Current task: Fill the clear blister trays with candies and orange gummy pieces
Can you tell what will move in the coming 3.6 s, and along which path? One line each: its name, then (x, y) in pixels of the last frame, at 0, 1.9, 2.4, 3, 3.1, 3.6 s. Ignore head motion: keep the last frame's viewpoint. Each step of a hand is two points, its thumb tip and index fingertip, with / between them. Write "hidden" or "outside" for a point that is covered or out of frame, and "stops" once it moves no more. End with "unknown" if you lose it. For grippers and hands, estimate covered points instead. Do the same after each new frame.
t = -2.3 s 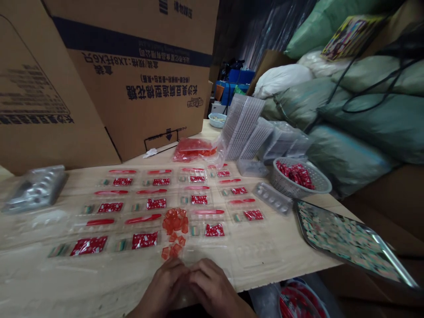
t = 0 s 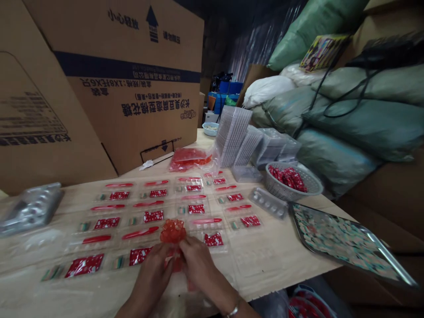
orange gummy piece: hidden outside (200, 281) (204, 280) stops
orange gummy piece: hidden hidden hidden (186, 273) (193, 269) (185, 274)
left hand: (173, 258)/(180, 252) outside (180, 271)/(185, 274) (181, 267)/(178, 258) (179, 265)/(173, 256) (182, 267)/(175, 261)
right hand: (182, 258)/(176, 256) outside (203, 287)/(200, 292) (188, 267)/(189, 265) (192, 264)/(195, 263) (196, 274)/(190, 273)

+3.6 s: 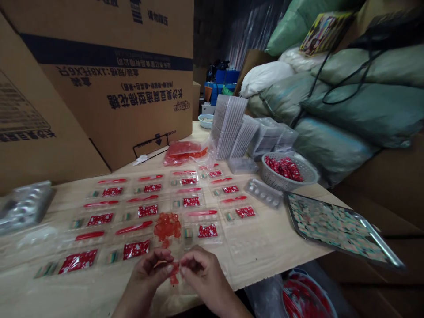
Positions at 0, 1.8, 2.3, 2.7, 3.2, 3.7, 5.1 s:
orange gummy piece: (176, 268) (193, 307) (212, 311) (203, 272) stops
orange gummy piece: hidden hidden hidden hidden (179, 287) outside (213, 272)
orange gummy piece: hidden (159, 260) (159, 260) (159, 260) (159, 260) (159, 260) (214, 311)
left hand: (172, 261)/(166, 255) (193, 304)/(193, 306) (204, 302)/(205, 294) (187, 273)/(196, 280) (179, 292)/(185, 278) outside/(212, 317) (202, 300)/(214, 305)
right hand: (187, 268)/(181, 266) (199, 314)/outside (210, 311)/(218, 310) (204, 275)/(202, 282) (201, 296)/(199, 292) outside/(223, 317) (218, 317)/(220, 311)

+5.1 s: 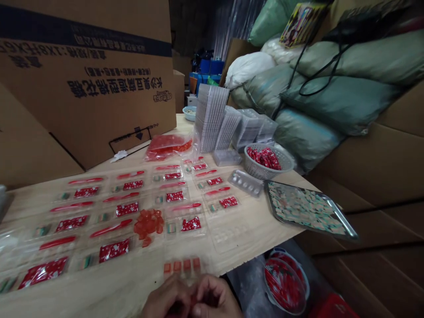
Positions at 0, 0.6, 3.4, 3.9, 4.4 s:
orange gummy piece: (192, 302) (202, 262) hidden hidden hidden
left hand: (182, 293)/(194, 296) (186, 270)/(197, 275) unknown
right hand: (196, 308)/(200, 301) (211, 269)/(207, 279) (192, 276)/(190, 272) (215, 254)/(216, 254) (221, 238)/(216, 242)

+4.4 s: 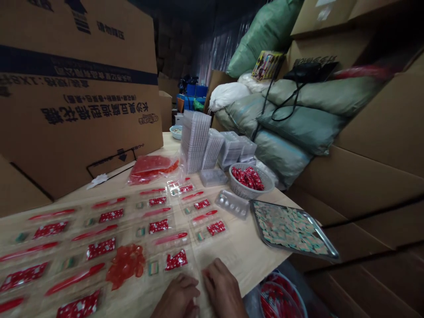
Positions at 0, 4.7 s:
left hand: (191, 306)/(200, 302) (179, 303)/(177, 294)
right hand: (211, 275)/(206, 282) (216, 268)/(212, 275)

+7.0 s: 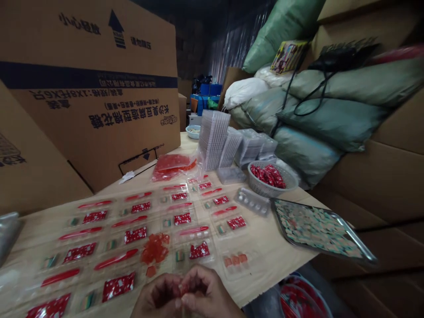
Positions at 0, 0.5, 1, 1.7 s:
orange gummy piece: (183, 288) (200, 300) (248, 256) (250, 255)
right hand: (179, 305)/(182, 292) outside/(198, 307) (251, 254)/(250, 263) (254, 256)/(246, 249)

